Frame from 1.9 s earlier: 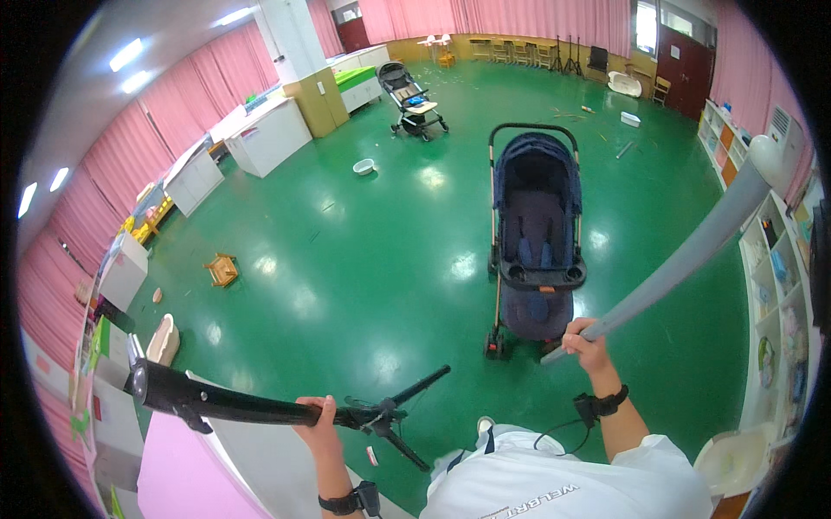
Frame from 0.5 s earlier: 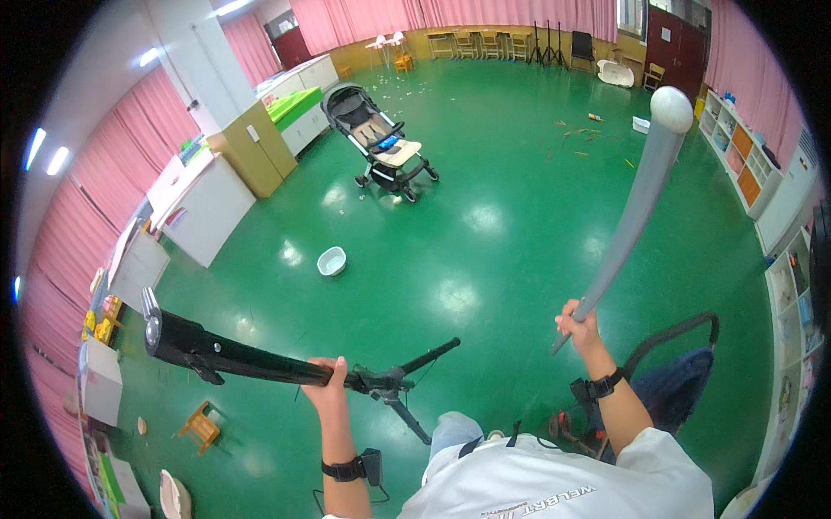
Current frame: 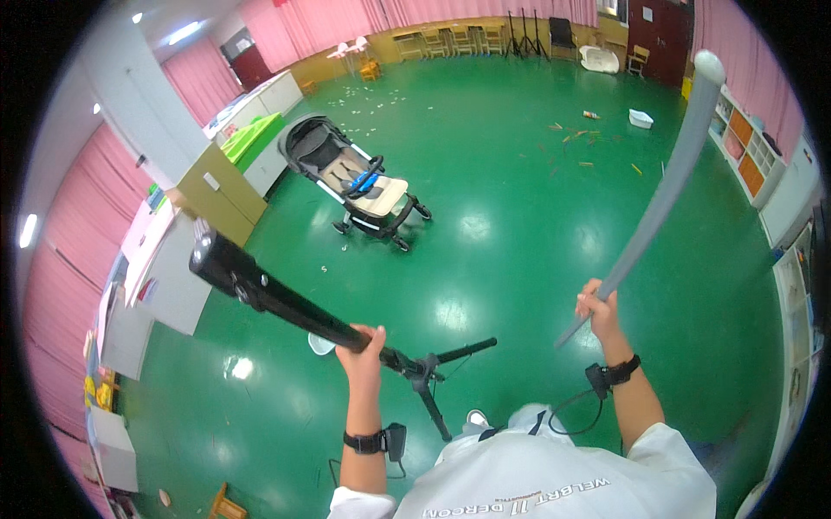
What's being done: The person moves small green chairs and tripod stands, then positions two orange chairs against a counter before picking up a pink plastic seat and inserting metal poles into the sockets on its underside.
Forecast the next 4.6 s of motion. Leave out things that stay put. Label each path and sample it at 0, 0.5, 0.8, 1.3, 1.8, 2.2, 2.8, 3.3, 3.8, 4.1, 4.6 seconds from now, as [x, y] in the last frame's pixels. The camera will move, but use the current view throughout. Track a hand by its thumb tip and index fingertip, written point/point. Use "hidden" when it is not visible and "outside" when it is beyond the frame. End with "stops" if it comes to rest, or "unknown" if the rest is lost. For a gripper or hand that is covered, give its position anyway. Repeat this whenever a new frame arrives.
black tripod stand: [353, 340] [378, 160] [374, 116] [366, 82] [350, 70] [336, 73] [324, 65] [312, 63] [299, 68] [292, 70] [281, 77]
gray metal pole with white cap: [652, 223] [578, 97] [527, 63] [478, 42] [443, 30] [410, 30] [387, 32] [360, 35] [341, 40] [332, 44] [315, 51]
left hand: [380, 331]/[371, 337] [397, 155]/[390, 159] [386, 111]/[382, 113] [376, 80]/[372, 81] [356, 69]/[353, 70] [340, 72]/[338, 73] [327, 64]/[326, 65] [313, 63]/[312, 63] [301, 68]/[300, 68] [294, 70]/[292, 70] [282, 77]/[281, 77]
right hand: [582, 296]/[588, 303] [526, 148]/[533, 153] [493, 100]/[499, 103] [457, 70]/[461, 72] [426, 52]/[429, 53] [399, 47]/[402, 48] [378, 46]/[380, 47] [352, 48]/[354, 48] [335, 53]/[337, 53] [326, 57]/[327, 57] [310, 61]/[312, 61]

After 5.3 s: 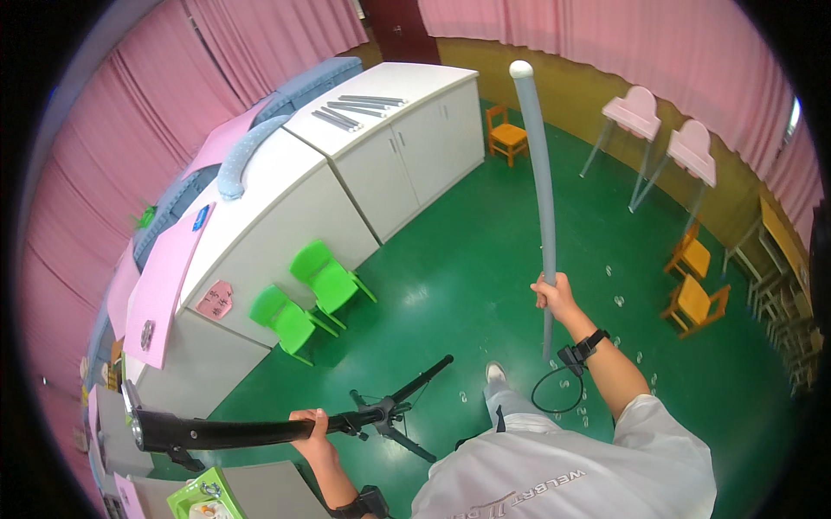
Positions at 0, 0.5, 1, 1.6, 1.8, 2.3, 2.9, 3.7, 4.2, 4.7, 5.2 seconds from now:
black tripod stand: [306, 428] [278, 309] [265, 231] [273, 202] [281, 192] [303, 181] [316, 180] [438, 201] [594, 230] [716, 315] [771, 408]
gray metal pole with white cap: [547, 221] [445, 97] [392, 61] [339, 116] [326, 127] [328, 134] [334, 144] hidden hidden hidden hidden
left hand: [321, 413]/[311, 422] [289, 294]/[282, 301] [275, 223]/[269, 227] [279, 196]/[276, 201] [286, 189]/[282, 193] [303, 182]/[301, 183] [315, 180]/[313, 180] [417, 208]/[424, 205] [585, 253]/[590, 244] [710, 339]/[715, 330] [755, 424]/[760, 419]
right hand: [533, 284]/[540, 292] [427, 142]/[437, 142] [358, 84]/[354, 80] [322, 96]/[320, 95] [324, 110]/[317, 111] [324, 127]/[321, 131] [328, 134]/[324, 136] [309, 223]/[306, 228] [453, 349]/[456, 360] [667, 422]/[681, 435] [780, 398]/[777, 406]

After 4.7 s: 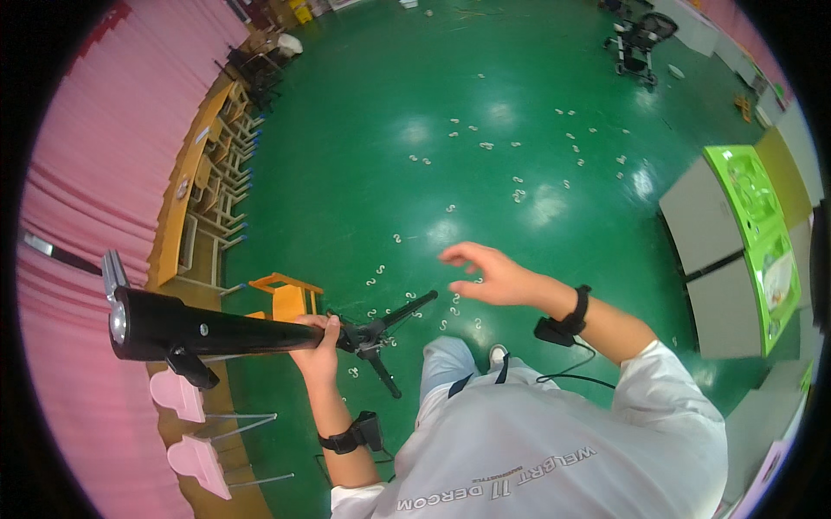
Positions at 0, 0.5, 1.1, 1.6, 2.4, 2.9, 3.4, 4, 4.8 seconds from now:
black tripod stand: [309, 336] [294, 111] [299, 36] [287, 26] [274, 16] [264, 21] [258, 25] [251, 40] [246, 46]
left hand: [333, 318]/[322, 323] [322, 148]/[313, 147] [317, 66]/[313, 64] [305, 51]/[299, 48] [286, 34]/[284, 33] [275, 31]/[273, 31] [268, 35]/[267, 35] [264, 54]/[261, 55] [259, 61]/[260, 64]
right hand: [455, 289]/[444, 256] [286, 142]/[293, 138] [298, 60]/[304, 57] [290, 42]/[292, 40] [276, 25]/[277, 24] [267, 26]/[268, 25] [261, 30]/[260, 29] [257, 48]/[256, 49] [254, 55]/[253, 56]

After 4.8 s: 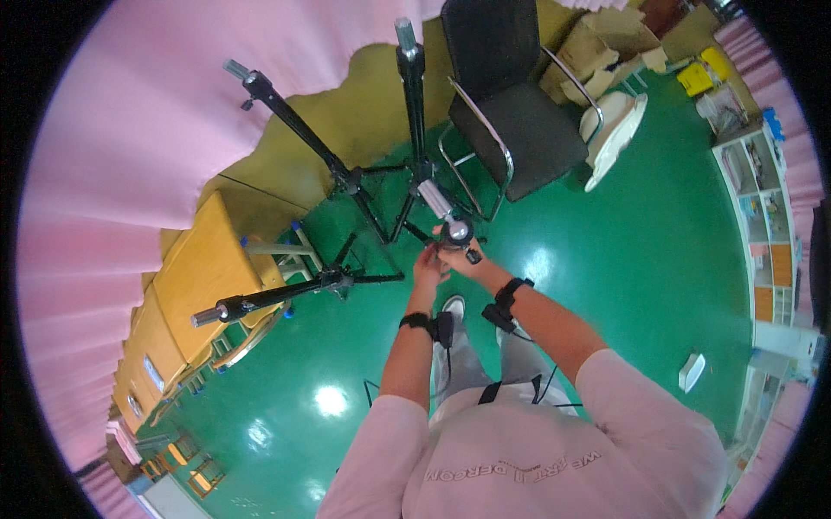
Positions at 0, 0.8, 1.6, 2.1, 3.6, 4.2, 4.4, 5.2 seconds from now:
black tripod stand: [451, 241] [461, 313] [461, 313] hidden hidden hidden hidden hidden
left hand: [443, 253]/[440, 246] [466, 491]/[464, 485] outside outside outside outside outside [205, 486]/[205, 483]
right hand: [445, 251]/[444, 240] [433, 384]/[427, 390] [389, 498]/[385, 497] [317, 514]/[314, 514] [193, 492]/[196, 492] [188, 490]/[190, 488] [190, 487]/[194, 483] [200, 476]/[201, 473]

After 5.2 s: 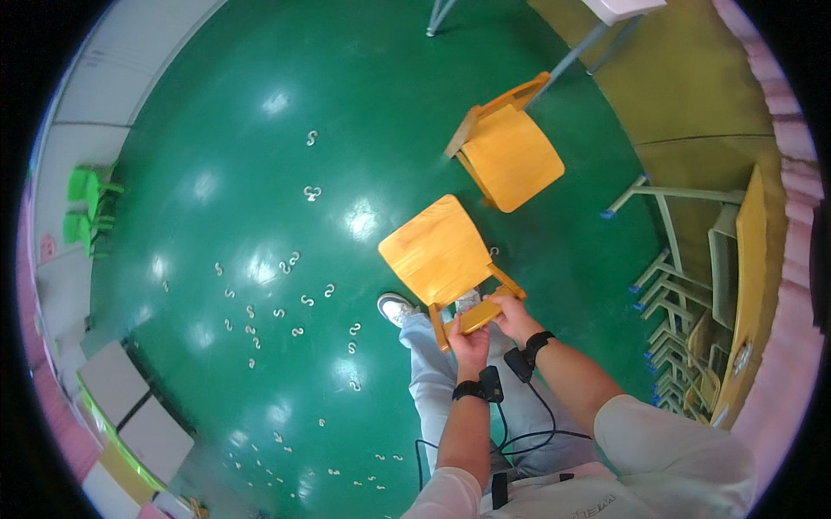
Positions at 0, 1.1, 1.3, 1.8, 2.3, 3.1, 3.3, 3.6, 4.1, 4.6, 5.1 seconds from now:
small orange wooden chair: [444, 263] [275, 254] [283, 242] [208, 267] [155, 315] [104, 336] [96, 346] [95, 347] [78, 343] [64, 341] [68, 343]
small orange wooden chair: [506, 149] [498, 149] [504, 150] [436, 74] [248, 24] [87, 165] [71, 197] [62, 235] [57, 283] [60, 290] [65, 289]
left hand: [456, 314]/[464, 308] [240, 313]/[257, 303] [246, 301]/[259, 297] [189, 352]/[196, 338] [147, 367]/[149, 355] [97, 374]/[102, 367] [91, 378]/[95, 371] [90, 373]/[93, 368] [73, 365]/[76, 361] [61, 360]/[61, 360] [64, 356]/[64, 356]
right hand: [492, 295]/[494, 288] [510, 102]/[504, 113] [515, 117]/[513, 120] [455, 42]/[452, 44] outside [73, 135]/[75, 139] [56, 176]/[58, 179] [48, 222]/[50, 223] [45, 274]/[46, 275] [50, 287]/[51, 287] [54, 281]/[55, 283]

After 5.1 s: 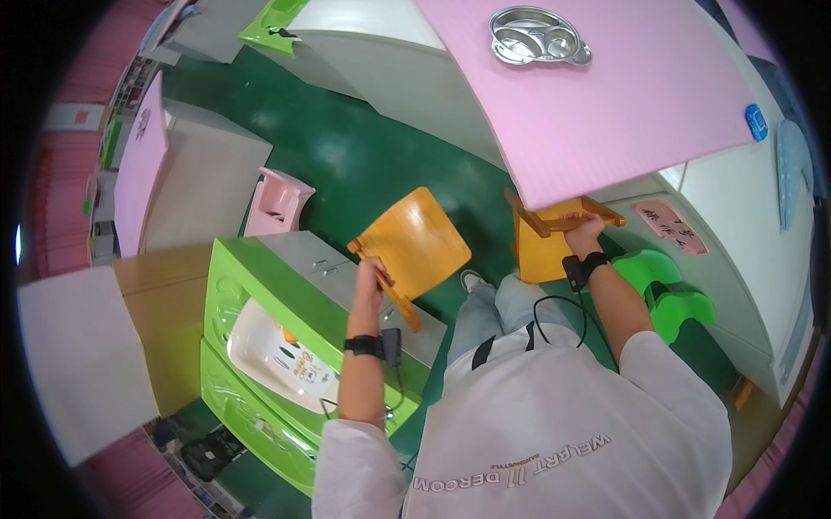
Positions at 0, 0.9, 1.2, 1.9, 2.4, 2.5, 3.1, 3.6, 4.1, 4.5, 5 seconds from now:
small orange wooden chair: [412, 249] [362, 165] [370, 155] hidden hidden hidden [394, 140] stops
small orange wooden chair: [552, 234] [476, 180] [455, 175] hidden hidden hidden [419, 136] [419, 136] [419, 136] hidden hidden
left hand: [379, 265]/[380, 270] [349, 152]/[356, 152] [364, 135]/[371, 138] [364, 122]/[370, 123] [369, 125]/[379, 128] [371, 125]/[382, 127] [347, 160]/[355, 167] [281, 206]/[290, 206] [274, 214]/[281, 214] [276, 219]/[285, 219] [284, 229]/[298, 234]
right hand: [585, 215]/[580, 218] [509, 205]/[509, 204] [486, 196]/[487, 197] [477, 173]/[476, 172] [478, 162]/[475, 162] [480, 158]/[477, 158] [442, 152]/[434, 156] [362, 135]/[368, 142] [276, 160]/[287, 156] [272, 182]/[282, 175] [276, 173]/[277, 169]

